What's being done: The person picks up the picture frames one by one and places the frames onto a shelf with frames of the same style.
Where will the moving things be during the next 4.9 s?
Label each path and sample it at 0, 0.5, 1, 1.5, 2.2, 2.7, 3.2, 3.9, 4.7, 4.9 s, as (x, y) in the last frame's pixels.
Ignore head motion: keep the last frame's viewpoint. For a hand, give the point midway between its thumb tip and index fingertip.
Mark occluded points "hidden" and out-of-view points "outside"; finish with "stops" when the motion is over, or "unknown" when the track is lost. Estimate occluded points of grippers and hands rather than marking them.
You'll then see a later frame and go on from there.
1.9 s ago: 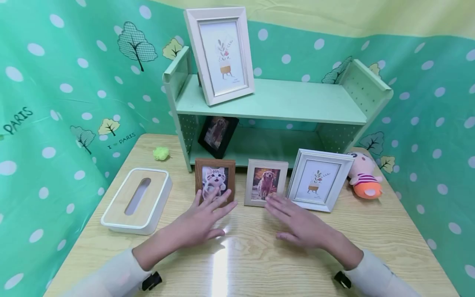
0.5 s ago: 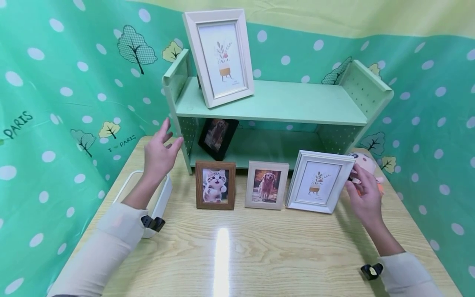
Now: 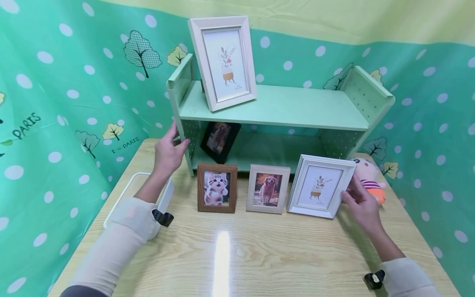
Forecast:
large white picture frame with plant print: (319, 186) (319, 187) (319, 187) (324, 184) (339, 167) (347, 154) (359, 132) (363, 110) (350, 91) (345, 86)
right hand: (347, 181) (346, 183) (346, 182) (350, 181) (371, 166) (385, 151) (402, 127) (406, 104) (391, 82) (387, 74)

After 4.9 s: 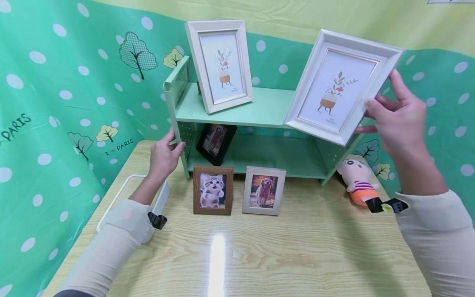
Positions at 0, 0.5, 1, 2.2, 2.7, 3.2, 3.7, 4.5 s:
large white picture frame with plant print: (339, 89) (330, 81) (323, 75) (315, 74) stops
right hand: (378, 78) (364, 70) (356, 64) (347, 60) (347, 67) (354, 82) (344, 114) (307, 156)

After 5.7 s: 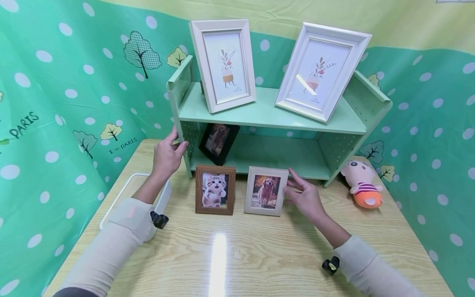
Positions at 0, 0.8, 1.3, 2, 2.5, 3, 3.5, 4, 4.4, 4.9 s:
small beige frame with dog photo: (266, 191) (265, 191) (266, 191) (268, 186) (270, 179) (269, 172) (266, 167) (265, 159) (264, 155) (264, 153)
right hand: (285, 179) (283, 186) (283, 186) (287, 182) (289, 173) (288, 167) (286, 163) (282, 157) (282, 154) (280, 151)

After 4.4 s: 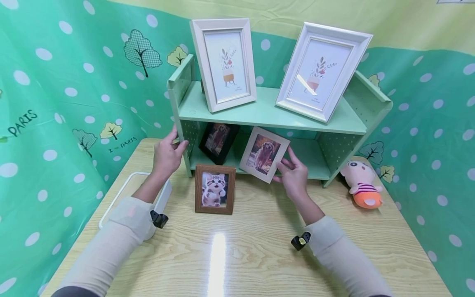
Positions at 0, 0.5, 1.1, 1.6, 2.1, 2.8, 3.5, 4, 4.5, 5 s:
small beige frame with dog photo: (264, 155) (264, 152) (263, 150) (264, 147) stops
right hand: (282, 154) (280, 151) (279, 147) (279, 146) (278, 144) (276, 142) (277, 143) (279, 146) (277, 153) (269, 162)

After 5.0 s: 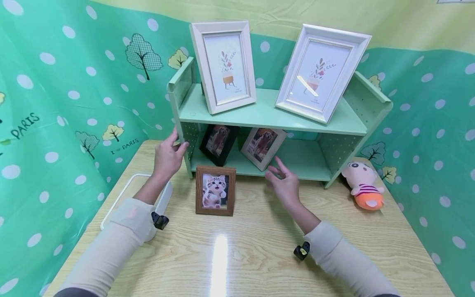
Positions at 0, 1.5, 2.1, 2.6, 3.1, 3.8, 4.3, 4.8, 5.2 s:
small brown frame with cat photo: (215, 191) (215, 191) (215, 191) (215, 191) (215, 191) (219, 192) (229, 189) (239, 186) (246, 183)
right hand: (270, 163) (237, 180) (230, 185) (230, 185) (231, 185) (236, 185) (245, 184) (257, 182) (263, 181)

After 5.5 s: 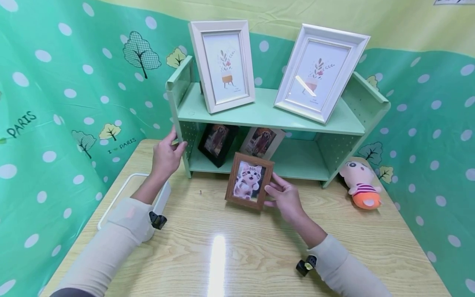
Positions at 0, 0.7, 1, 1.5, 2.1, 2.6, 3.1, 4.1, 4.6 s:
small brown frame with cat photo: (249, 181) (261, 178) (267, 177) (274, 176) (282, 175) (291, 170) (295, 167) (302, 159) (302, 156)
right hand: (267, 180) (280, 178) (287, 178) (294, 177) (303, 175) (311, 171) (316, 168) (321, 162) (320, 157)

